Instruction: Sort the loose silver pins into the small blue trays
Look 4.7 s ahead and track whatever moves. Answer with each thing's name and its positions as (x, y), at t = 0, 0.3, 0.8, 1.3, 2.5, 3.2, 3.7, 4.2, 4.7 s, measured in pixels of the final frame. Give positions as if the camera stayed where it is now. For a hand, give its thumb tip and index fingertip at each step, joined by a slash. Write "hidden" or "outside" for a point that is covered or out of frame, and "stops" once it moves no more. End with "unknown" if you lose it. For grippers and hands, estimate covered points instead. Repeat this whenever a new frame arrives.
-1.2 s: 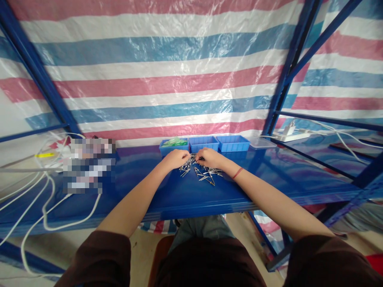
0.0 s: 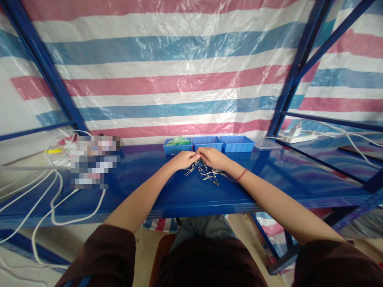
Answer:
left hand: (200, 157)/(197, 163) (199, 150)/(199, 155) (203, 154)/(201, 155) (200, 150)/(198, 148) (195, 156)/(195, 158) (196, 160)/(197, 159) (198, 158)/(199, 157) (198, 150)/(199, 150) (201, 152)/(198, 151)
right hand: (200, 155)/(197, 157) (200, 150)/(200, 148) (199, 149)/(199, 150) (205, 146)/(202, 148) (204, 157)/(202, 160) (206, 156)/(204, 158) (204, 157)/(199, 155) (200, 150)/(200, 151) (199, 148)/(199, 149)

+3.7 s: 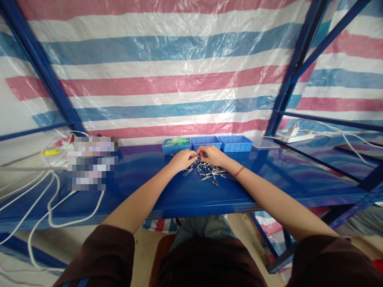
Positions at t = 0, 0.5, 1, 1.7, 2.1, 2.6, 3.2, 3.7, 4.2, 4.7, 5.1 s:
left hand: (197, 158)/(198, 157) (197, 150)/(198, 150) (199, 152)/(197, 151) (187, 155)/(188, 155) (182, 163)/(187, 163) (188, 161)/(192, 161) (190, 162)/(193, 161) (191, 162)/(194, 162) (192, 163)/(194, 163) (196, 153)/(196, 152) (196, 149)/(196, 150)
right hand: (202, 157)/(197, 155) (199, 150)/(199, 152) (198, 148)/(197, 149) (210, 140)/(211, 140) (195, 160)/(193, 164) (198, 160)/(195, 162) stops

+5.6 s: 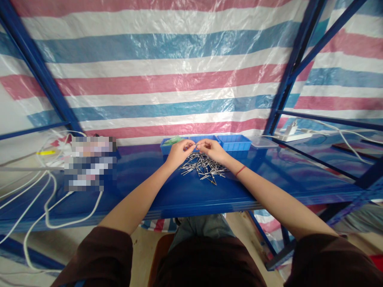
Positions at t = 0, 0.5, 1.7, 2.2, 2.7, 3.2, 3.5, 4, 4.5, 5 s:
left hand: (194, 147)/(195, 145) (194, 150)/(195, 146) (194, 152)/(194, 150) (194, 148)/(194, 147) (192, 147)/(193, 146) (189, 148)/(190, 142) (187, 147)/(189, 142) (187, 154)/(190, 154) (191, 161)/(192, 163) (192, 161)/(191, 161)
right hand: (197, 147)/(196, 147) (201, 142)/(200, 141) (196, 150)/(196, 151) (195, 149)/(196, 150) (196, 146)/(193, 144) (206, 141)/(204, 139) (184, 174)/(184, 168) (194, 165)/(191, 166) (197, 162)/(196, 164) (196, 162)/(195, 162)

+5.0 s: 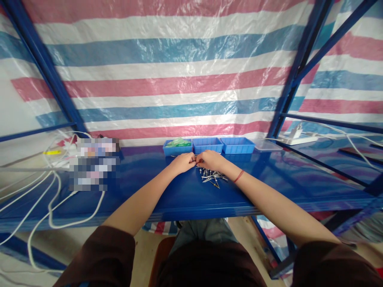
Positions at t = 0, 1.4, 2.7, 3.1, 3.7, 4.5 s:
pile of silver pins: (211, 173) (211, 173) (211, 173) (217, 165) (216, 168) (211, 168)
silver pin: (196, 161) (197, 150) hidden hidden hidden hidden
left hand: (195, 163)/(194, 163) (199, 153)/(199, 154) (204, 166)/(206, 162) (210, 175)/(212, 169) (207, 169)/(208, 167) (203, 154)/(202, 154)
right hand: (199, 164)/(198, 165) (197, 149)/(197, 149) (215, 140)/(215, 141) (220, 164)/(217, 167) (214, 166)/(215, 166) (205, 153)/(205, 151)

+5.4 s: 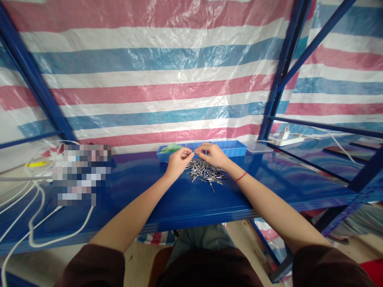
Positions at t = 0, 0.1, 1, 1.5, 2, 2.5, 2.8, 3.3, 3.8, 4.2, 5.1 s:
silver pin: hidden hidden hidden hidden hidden hidden hidden (191, 156) (190, 154) (196, 145) hidden
left hand: (193, 154)/(191, 153) (192, 154)/(190, 149) (186, 166)/(190, 168) (188, 168)/(191, 168) (188, 167)/(190, 168) (188, 168)/(190, 168) (186, 167)/(189, 167) (192, 159)/(193, 160) (191, 157)/(190, 158) (192, 156)/(190, 149) (194, 164)/(196, 162)
right hand: (197, 153)/(194, 154) (198, 150)/(196, 152) (193, 163)/(191, 167) (194, 163)/(192, 166) (194, 163)/(193, 166) (194, 164)/(190, 167) (195, 164)/(192, 166) (191, 157)/(191, 158) (191, 154)/(189, 154) (199, 146)/(197, 149) (212, 171)/(211, 172)

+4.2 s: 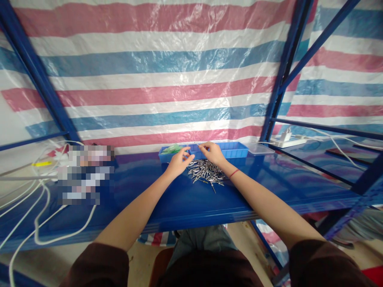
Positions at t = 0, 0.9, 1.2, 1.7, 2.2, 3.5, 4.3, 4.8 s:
silver pin: hidden hidden hidden hidden hidden (198, 158) (200, 147) hidden
left hand: (193, 157)/(192, 150) (196, 165)/(198, 163) (196, 165)/(198, 163) (196, 166)/(198, 165) (197, 167)/(199, 165) (200, 162)/(200, 162) (196, 158)/(194, 153) (197, 163)/(198, 160)
right hand: (201, 147)/(199, 150) (213, 172)/(212, 173) (215, 170)/(212, 172) (213, 172)/(210, 173) (212, 170)/(209, 172) (198, 158)/(199, 159) (203, 148)/(202, 152) (213, 164)/(212, 165)

